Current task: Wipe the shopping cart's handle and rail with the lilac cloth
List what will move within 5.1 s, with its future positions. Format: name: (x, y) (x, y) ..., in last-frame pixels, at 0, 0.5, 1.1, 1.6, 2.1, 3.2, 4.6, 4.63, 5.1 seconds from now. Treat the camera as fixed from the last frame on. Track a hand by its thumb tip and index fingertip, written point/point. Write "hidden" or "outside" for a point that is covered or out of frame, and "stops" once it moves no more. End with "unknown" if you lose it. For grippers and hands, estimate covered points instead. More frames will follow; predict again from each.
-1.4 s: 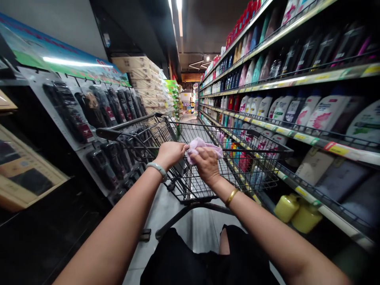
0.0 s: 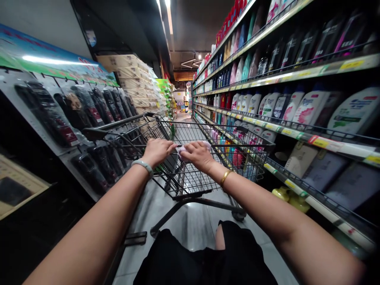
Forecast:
lilac cloth: (194, 147) (196, 150) (196, 161) (205, 153) (202, 151) (200, 155) (190, 175) (190, 176) (193, 179)
black wire shopping cart: (186, 157) (190, 152) (190, 150) (189, 153) (182, 156) stops
left hand: (177, 145)/(170, 150) (184, 142)/(183, 143) (186, 140)/(180, 144) (184, 143)/(179, 147) (177, 147)/(173, 151) (183, 147)/(184, 149) (178, 168)/(179, 168) stops
right hand: (185, 158)/(181, 155) (184, 159)/(181, 156) (185, 164)/(183, 164) (192, 158)/(189, 157) (189, 161)/(186, 158) (192, 158)/(189, 151) (181, 181)/(179, 181) (181, 181)/(179, 181) (184, 182)/(182, 181)

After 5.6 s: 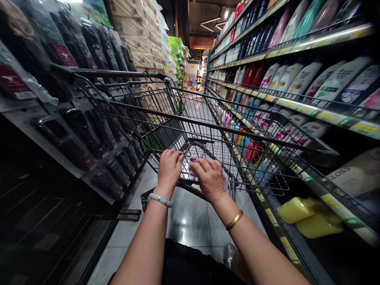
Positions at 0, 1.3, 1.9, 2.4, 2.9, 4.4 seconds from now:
lilac cloth: (209, 172) (211, 163) (218, 166) (216, 178) (221, 173) (226, 155)
left hand: (182, 155)/(184, 156) (178, 157)/(180, 151) (191, 160)/(197, 154) (192, 158)/(197, 154) (193, 159)/(196, 154) (198, 156)/(195, 148)
right hand: (193, 171)/(190, 167) (195, 167)/(193, 162) (201, 168)/(195, 163) (194, 179)/(193, 177) (203, 171)/(202, 172) (208, 157)/(202, 155)

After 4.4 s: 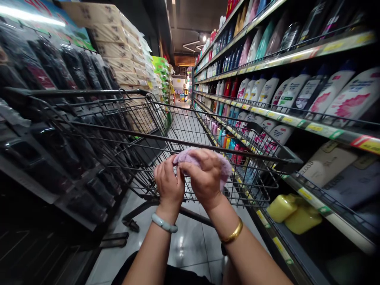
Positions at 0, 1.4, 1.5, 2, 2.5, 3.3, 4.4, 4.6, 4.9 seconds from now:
lilac cloth: (202, 162) (204, 168) (201, 171) (197, 179) (198, 180) (203, 177) (208, 173) (208, 175) (214, 170)
left hand: (178, 165)/(176, 158) (179, 170)/(181, 164) (178, 170)/(180, 162) (175, 173)/(180, 167) (172, 173)/(180, 166) (176, 171)/(177, 159) (181, 173)/(188, 166) (180, 173)/(186, 164) (188, 174)/(191, 163)
right hand: (186, 166)/(180, 165) (193, 172)/(190, 175) (188, 177)/(187, 180) (179, 185)/(178, 185) (181, 188)/(180, 188) (188, 186)/(187, 187) (188, 182)/(186, 180) (189, 179)/(189, 179) (193, 169)/(192, 169)

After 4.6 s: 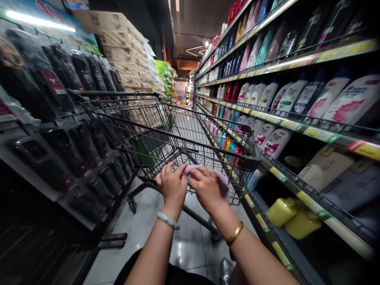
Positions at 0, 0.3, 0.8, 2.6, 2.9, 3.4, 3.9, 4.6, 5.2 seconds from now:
lilac cloth: (208, 176) (213, 171) (208, 172) (207, 181) (214, 179) (213, 172) (205, 158) (219, 166) (202, 187)
black wire shopping cart: (177, 149) (177, 149) (176, 151) (159, 152) (164, 155) (162, 154) stops
left hand: (180, 174)/(187, 165) (187, 175)/(191, 164) (187, 175)/(191, 175) (194, 139)/(193, 138) (199, 146)/(195, 146) (197, 147)/(192, 135) (197, 142)/(196, 144) (198, 146)/(192, 156) (206, 156)/(188, 161)
right hand: (189, 179)/(188, 180) (193, 170)/(192, 170) (188, 170)/(188, 172) (190, 141)/(193, 148) (196, 146)/(194, 146) (216, 181)/(206, 161) (208, 174)/(207, 154) (208, 182)/(198, 171) (193, 205)/(185, 200)

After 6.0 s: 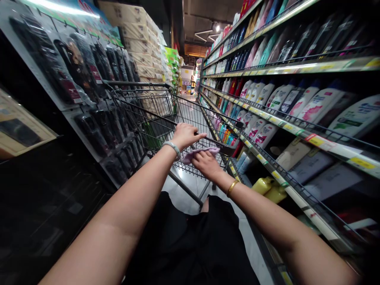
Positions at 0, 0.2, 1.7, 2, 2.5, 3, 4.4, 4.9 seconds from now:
lilac cloth: (201, 154) (203, 158) (212, 169) (204, 171) (201, 163) (200, 162) (212, 140) (213, 142)
black wire shopping cart: (179, 131) (180, 131) (194, 132) (195, 132) (196, 127) stops
left hand: (207, 134)/(195, 137) (207, 134)/(195, 137) (232, 149)/(219, 147) (226, 144)/(214, 146) (219, 139)/(209, 144) (215, 139)/(212, 141) (211, 143)/(214, 144) (208, 143)/(212, 144)
right hand: (195, 162)/(193, 161) (197, 165)/(193, 163) (199, 171)/(195, 169) (196, 173)/(192, 171) (191, 167)/(189, 164) (192, 169)/(191, 166) (217, 145)/(214, 138) (217, 141)/(213, 137)

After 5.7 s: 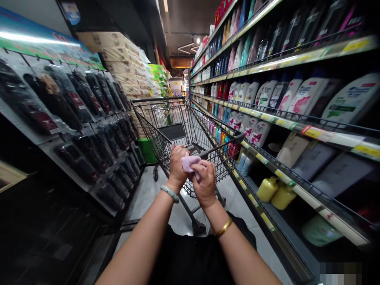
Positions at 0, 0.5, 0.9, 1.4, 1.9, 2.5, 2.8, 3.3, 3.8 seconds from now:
lilac cloth: (191, 164) (192, 169) (183, 168) (178, 170) (182, 177) (183, 175) (198, 167) (191, 162) (202, 149)
black wire shopping cart: (184, 139) (184, 139) (185, 136) (185, 137) (185, 137) (185, 137) (187, 138) (192, 136) (192, 136)
left hand: (190, 155)/(191, 160) (181, 157)/(172, 147) (176, 163)/(174, 158) (176, 163)/(173, 156) (176, 163)/(171, 157) (175, 165)/(170, 156) (177, 165)/(169, 155) (191, 167)/(186, 154) (205, 159)/(206, 150)
right hand: (197, 173)/(191, 168) (193, 172)/(190, 167) (185, 170)/(182, 167) (180, 176)/(177, 170) (182, 180)/(177, 177) (187, 179)/(182, 173) (202, 168)/(200, 163) (193, 160)/(194, 156) (214, 144)/(201, 145)

